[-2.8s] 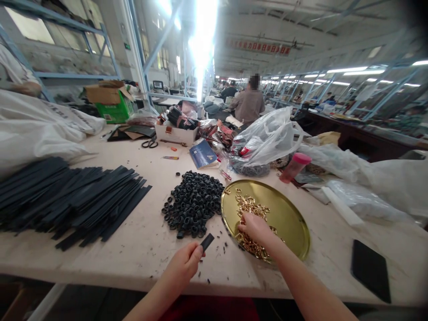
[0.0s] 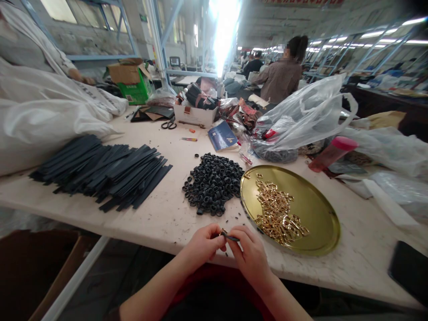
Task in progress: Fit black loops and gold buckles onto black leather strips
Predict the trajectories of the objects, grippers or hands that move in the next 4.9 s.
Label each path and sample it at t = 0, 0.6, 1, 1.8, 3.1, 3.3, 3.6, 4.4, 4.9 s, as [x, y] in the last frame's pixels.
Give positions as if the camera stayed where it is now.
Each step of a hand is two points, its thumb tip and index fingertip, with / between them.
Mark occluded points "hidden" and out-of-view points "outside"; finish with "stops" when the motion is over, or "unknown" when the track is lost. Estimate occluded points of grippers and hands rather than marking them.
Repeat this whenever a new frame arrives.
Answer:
black leather strip: [226, 237] [208, 232] [199, 226] [210, 225] [216, 237] [216, 235] [212, 241] [216, 239] [225, 246]
gold buckle: [223, 234] [209, 229] hidden hidden hidden hidden [215, 230] [230, 235] [239, 239]
small black loop: hidden hidden [220, 213] [220, 218] [222, 232] [221, 229] [220, 235] [226, 236] [227, 241]
left hand: [226, 240]/[223, 245] [217, 235]/[212, 235] [206, 228]/[207, 233] [215, 225]/[215, 234] [219, 237]/[217, 247] [222, 233]/[221, 244] [217, 238]/[220, 231] [222, 239]/[223, 241] [227, 252]/[234, 247]
right hand: [230, 238]/[228, 240] [225, 223]/[221, 238] [221, 217]/[219, 222] [224, 217]/[224, 217] [224, 224]/[226, 232] [222, 226]/[222, 233] [222, 229]/[223, 236] [228, 232]/[231, 239] [230, 238]/[229, 241]

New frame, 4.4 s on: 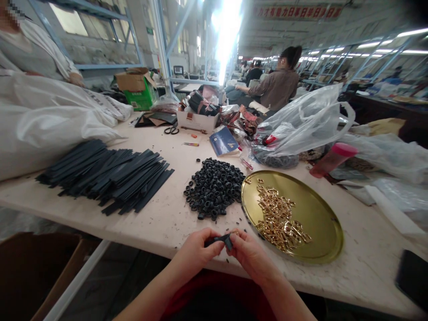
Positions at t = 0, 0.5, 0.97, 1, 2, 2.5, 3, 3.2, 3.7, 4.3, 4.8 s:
black leather strip: [218, 241] [227, 249] [227, 262] [228, 263] [215, 237] [211, 233] [214, 233] [221, 226] stops
black leather strip: hidden hidden hidden hidden hidden [162, 187] [173, 220] [196, 249] [203, 251] [223, 236] [233, 234]
gold buckle: [231, 241] [241, 245] [239, 250] [239, 250] [242, 239] [243, 235] [244, 232] stops
small black loop: [227, 241] [229, 246] [229, 258] [229, 258] [229, 238] [230, 236] [234, 232] [238, 232] stops
small black loop: hidden hidden hidden hidden hidden hidden hidden hidden [237, 207] [232, 228] [237, 232]
left hand: [223, 244]/[225, 246] [229, 257]/[235, 252] [227, 258]/[233, 243] [228, 258]/[234, 243] [215, 224]/[213, 232] [163, 192]/[163, 192] [188, 208]/[183, 210] [210, 225]/[202, 229] [218, 230]/[210, 232] [225, 238]/[227, 249] [230, 240]/[232, 238]
right hand: [229, 236]/[232, 244] [231, 243]/[231, 246] [230, 247]/[229, 253] [230, 247]/[230, 254] [233, 237]/[230, 235] [234, 233]/[233, 229] [242, 228]/[241, 224] [243, 216]/[240, 213] [236, 207]/[237, 210] [235, 227]/[232, 226] [233, 238]/[234, 229]

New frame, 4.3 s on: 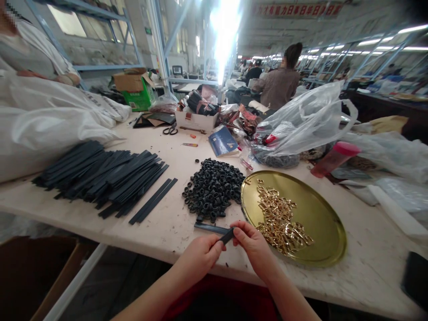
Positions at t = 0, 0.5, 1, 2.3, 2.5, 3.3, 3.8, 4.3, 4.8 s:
black leather strip: [222, 240] [232, 238] [229, 239] [226, 233] [229, 236] [232, 237] [233, 240] [227, 248] [220, 240]
gold buckle: hidden hidden hidden [233, 231] [238, 228] [227, 239] [226, 240] [223, 245] hidden
left hand: [223, 242]/[225, 253] [228, 245]/[231, 241] [230, 243]/[230, 250] [233, 237]/[233, 247] [235, 240]/[234, 245] [232, 242]/[229, 251] [231, 245]/[228, 254] [225, 250]/[225, 261] [219, 244]/[219, 241]
right hand: [233, 231]/[231, 229] [232, 242]/[233, 232] [261, 225]/[260, 227] [236, 232]/[236, 231] [241, 228]/[241, 230] [231, 244]/[231, 243] [232, 248]/[232, 242] [231, 252]/[232, 255] [224, 239]/[222, 245]

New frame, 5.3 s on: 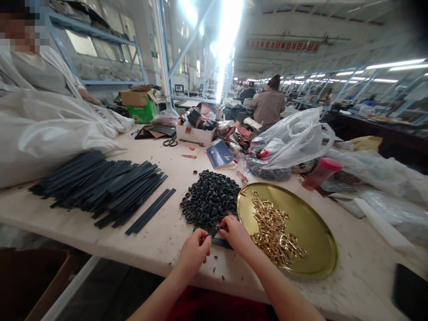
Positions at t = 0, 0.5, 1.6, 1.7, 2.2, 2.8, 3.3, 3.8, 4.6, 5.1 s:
black leather strip: [210, 235] [218, 232] [253, 242] [242, 246] [237, 252] [225, 263] [218, 276] [219, 257] [208, 239] [208, 239]
black leather strip: [155, 210] [155, 210] [155, 210] [155, 210] [155, 210] [155, 210] [155, 210] [155, 210] [196, 237] [201, 237]
gold buckle: hidden hidden [226, 244] [222, 245] [243, 246] [238, 260] [235, 270] hidden hidden hidden
small black loop: [220, 226] [224, 230] [236, 239] [233, 252] [235, 253] [227, 264] [223, 273] [223, 258] [225, 237] [225, 237]
right hand: [224, 230]/[223, 229] [226, 232]/[228, 234] [235, 240]/[228, 242] [232, 247]/[225, 247] [231, 246]/[237, 249] [228, 258]/[227, 262] [226, 266]/[225, 270] [228, 254]/[224, 254] [231, 231]/[228, 225] [233, 238]/[237, 245]

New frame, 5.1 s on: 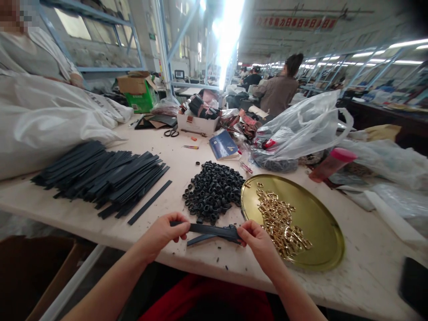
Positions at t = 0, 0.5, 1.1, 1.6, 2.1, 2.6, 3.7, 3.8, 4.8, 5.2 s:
black leather strip: [204, 229] [210, 251] [211, 259] [210, 278] [227, 245] [231, 227] [222, 232] [221, 235] [228, 237] [227, 245]
gold buckle: hidden hidden hidden hidden hidden hidden [237, 223] [236, 225] [225, 240] [223, 241]
small black loop: hidden [232, 194] [229, 221] [226, 237] [231, 238] [229, 229] [222, 231] [225, 233] hidden hidden
left hand: [191, 225]/[188, 226] [216, 221]/[217, 221] [227, 227]/[230, 235] [227, 243]/[223, 257] [228, 248]/[230, 249] [227, 233]/[227, 239] [221, 234]/[219, 244] [222, 240]/[223, 248] [226, 242]/[226, 251] [225, 246]/[223, 260]
right hand: [237, 231]/[241, 237] [233, 196]/[231, 194] [232, 218]/[233, 223] [229, 232]/[226, 231] [232, 236]/[230, 234] [264, 206]/[263, 208] [240, 223]/[237, 217] [239, 225]/[236, 220] [233, 236]/[232, 242] [230, 248]/[231, 251]

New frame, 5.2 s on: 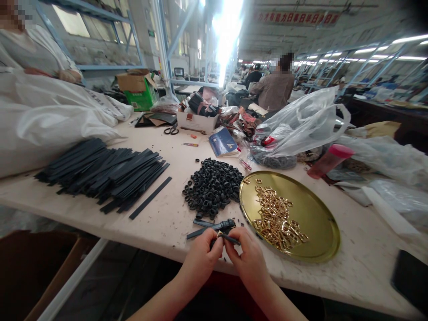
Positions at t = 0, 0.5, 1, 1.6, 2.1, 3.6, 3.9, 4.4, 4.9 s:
black leather strip: [223, 236] [205, 221] [206, 211] [209, 225] [211, 228] [224, 244] [208, 234] [201, 233] hidden
black leather strip: [151, 198] [151, 198] [151, 198] [151, 198] [151, 198] [151, 198] [150, 198] [175, 211] [183, 223]
gold buckle: [220, 234] hidden hidden [213, 226] [214, 226] [239, 247] hidden hidden hidden
small black loop: hidden [213, 211] [214, 207] [216, 220] [220, 228] hidden [226, 226] [217, 227] hidden
left hand: [223, 238]/[220, 251] [206, 224]/[205, 219] [207, 212]/[208, 215] [212, 227]/[215, 218] [216, 229]/[212, 222] [227, 247]/[225, 257] [165, 198]/[164, 199] [186, 208]/[182, 211] [204, 232]/[217, 238]
right hand: [226, 240]/[228, 243] [217, 212]/[215, 214] [217, 206]/[220, 211] [219, 220]/[220, 219] [222, 224]/[220, 227] [230, 241]/[225, 235] [228, 232]/[229, 220] [229, 224]/[225, 215] [222, 220]/[225, 226]

